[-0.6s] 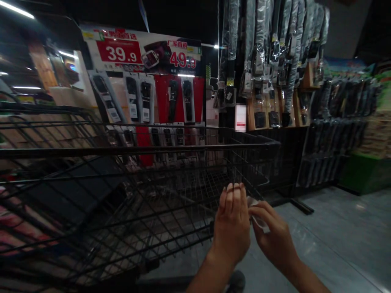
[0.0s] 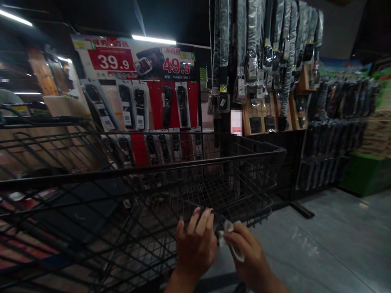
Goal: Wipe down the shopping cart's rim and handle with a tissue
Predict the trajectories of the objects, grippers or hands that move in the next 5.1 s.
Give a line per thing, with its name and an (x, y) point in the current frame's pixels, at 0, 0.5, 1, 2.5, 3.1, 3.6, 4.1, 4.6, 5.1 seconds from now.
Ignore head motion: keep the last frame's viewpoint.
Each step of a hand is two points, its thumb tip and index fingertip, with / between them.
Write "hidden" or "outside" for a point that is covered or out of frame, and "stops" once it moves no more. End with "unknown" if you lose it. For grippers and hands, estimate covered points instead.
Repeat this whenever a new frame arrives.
crumpled white tissue: (230, 236) (242, 210) (208, 217) (222, 164) (153, 161) (223, 157) (256, 164) (244, 187) (199, 212)
black wire shopping cart: (137, 208) (143, 205) (137, 207) (129, 209) (117, 210) (134, 209) (140, 213) (151, 215) (150, 213)
left hand: (211, 229)/(213, 214) (189, 222)/(188, 220) (173, 218)/(168, 222) (156, 209)/(148, 194) (153, 181)/(149, 162) (156, 179)/(151, 163) (157, 179)/(151, 162) (163, 175)/(157, 161) (206, 172)/(195, 155)
right hand: (235, 238)/(224, 236) (243, 211)/(235, 209) (216, 215)/(205, 203) (219, 173)/(216, 160) (154, 179)/(148, 163) (230, 165)/(219, 155) (260, 170)/(250, 167) (247, 192)/(242, 194) (209, 218)/(198, 218)

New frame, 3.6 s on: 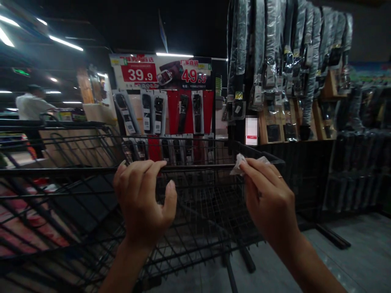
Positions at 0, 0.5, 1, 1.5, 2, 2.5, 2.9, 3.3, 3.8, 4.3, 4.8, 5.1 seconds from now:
crumpled white tissue: (241, 165) (278, 175) (263, 200) (212, 223) (233, 202) (246, 207) (234, 213) (259, 205) (213, 230) (275, 206) (202, 240) (226, 241)
black wire shopping cart: (150, 212) (153, 214) (157, 215) (159, 215) (163, 210) (164, 213) (164, 214) (163, 214) stops
left hand: (171, 183)/(168, 166) (172, 183)/(168, 166) (179, 180)/(174, 165) (222, 180)/(210, 160) (229, 169)/(215, 160) (228, 168)/(217, 160) (226, 168)/(215, 162) (227, 168)/(215, 160) (226, 167)/(216, 161) stops
right hand: (248, 174)/(237, 162) (283, 182)/(272, 177) (267, 207)/(262, 207) (223, 231)/(211, 229) (238, 207)/(234, 201) (248, 205)/(244, 198) (237, 217)/(229, 209) (260, 207)/(256, 202) (220, 233)/(211, 230) (270, 205)/(280, 196) (208, 241)/(197, 235) (232, 241)/(224, 241)

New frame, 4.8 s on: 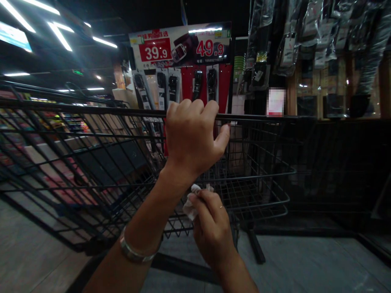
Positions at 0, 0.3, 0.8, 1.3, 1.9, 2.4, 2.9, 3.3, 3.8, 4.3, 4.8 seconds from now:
crumpled white tissue: (192, 203) (222, 213) (248, 207) (215, 223) (196, 219) (258, 218) (294, 202) (275, 212) (222, 230) (237, 228) (200, 233)
black wire shopping cart: (156, 169) (154, 168) (153, 169) (152, 170) (153, 168) (156, 169) (158, 167) (163, 166) (158, 168) (163, 164) (164, 163)
left hand: (226, 125)/(218, 118) (226, 126)/(219, 119) (225, 125)/(218, 118) (226, 123)/(218, 119) (224, 125)/(216, 117) (226, 123)/(213, 117) (225, 124)/(214, 118) (225, 123)/(215, 116) (210, 211)/(207, 187) (194, 229)/(196, 209) (194, 231)/(194, 211)
right hand: (199, 207)/(188, 198) (229, 214)/(219, 212) (246, 204)/(245, 203) (221, 230)/(212, 224) (195, 234)/(185, 236) (260, 218)/(254, 220) (287, 202)/(290, 196) (271, 210)/(273, 208) (227, 231)/(217, 224) (241, 231)/(237, 227) (205, 237)/(199, 229)

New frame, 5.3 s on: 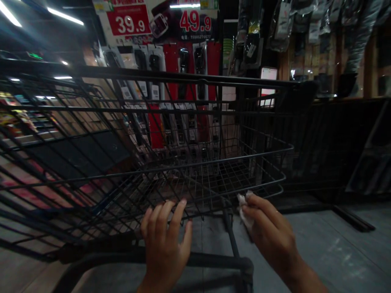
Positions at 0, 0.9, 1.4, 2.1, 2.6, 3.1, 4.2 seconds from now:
crumpled white tissue: (245, 209) (217, 222) (185, 221) (272, 190) (195, 218) (220, 210) (290, 196)
black wire shopping cart: (148, 155) (141, 157) (142, 157) (144, 159) (142, 160) (143, 161) (138, 164)
left hand: (185, 217)/(185, 203) (186, 222)/(186, 206) (178, 226)/(182, 210) (179, 224)/(180, 208) (181, 231)/(179, 211) (177, 225)/(179, 211) (175, 228)/(178, 211)
right hand: (250, 213)/(242, 210) (224, 233)/(216, 228) (192, 240)/(184, 236) (267, 191)/(268, 190) (205, 229)/(191, 216) (226, 221)/(214, 214) (278, 191)/(280, 191)

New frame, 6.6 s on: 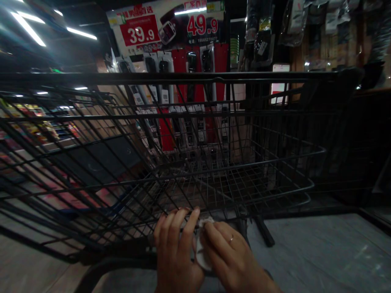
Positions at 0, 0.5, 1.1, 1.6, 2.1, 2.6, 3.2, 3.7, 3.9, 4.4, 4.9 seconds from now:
crumpled white tissue: (203, 242) (249, 207) (238, 206) (232, 195) (232, 200) (223, 185) (246, 164) (325, 150) (296, 154) (211, 177) (284, 161)
black wire shopping cart: (157, 163) (154, 166) (150, 169) (152, 169) (145, 171) (125, 177) (127, 174) (142, 170) (146, 168) (148, 167) (151, 169)
left hand: (192, 236)/(198, 212) (191, 238)/(198, 215) (190, 240)/(199, 216) (190, 240)/(197, 216) (184, 240)/(193, 215) (179, 202)/(183, 173) (173, 201)/(184, 174) (175, 198)/(182, 174) (177, 197)/(183, 172) (176, 203)/(181, 176) (175, 205)/(179, 176)
right hand: (210, 246)/(199, 236) (248, 213)/(238, 206) (240, 218)/(228, 207) (235, 215)/(225, 205) (236, 212)/(226, 211) (227, 206)/(216, 191) (246, 179)/(237, 168) (318, 158)/(312, 153) (298, 166)/(289, 158) (218, 193)/(203, 183) (284, 171)/(274, 161)

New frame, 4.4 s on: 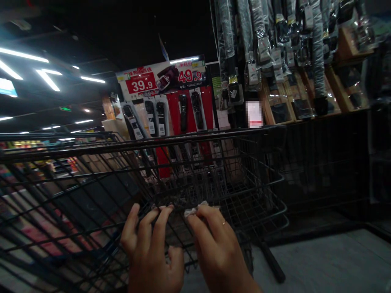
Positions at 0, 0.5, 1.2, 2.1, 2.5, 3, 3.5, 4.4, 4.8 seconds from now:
crumpled white tissue: (195, 212) (249, 193) (270, 198) (263, 227) (248, 183) (242, 203) (225, 188) (204, 201) (149, 162)
black wire shopping cart: (145, 206) (148, 208) (150, 208) (147, 211) (142, 213) (141, 212) (145, 214) (133, 219) (132, 222)
left hand: (169, 238)/(172, 212) (168, 240)/(170, 212) (170, 237)/(170, 210) (171, 241)/(170, 213) (167, 245)/(169, 214) (167, 245)/(169, 216) (168, 245)/(168, 216) (163, 254)/(169, 218) (161, 257)/(168, 220)
right hand: (200, 226)/(190, 217) (252, 201)/(241, 194) (276, 201)/(269, 196) (270, 232)/(262, 236) (250, 199)/(239, 191) (245, 219)/(238, 213) (233, 195)/(226, 188) (204, 216)/(196, 211) (154, 182)/(148, 178)

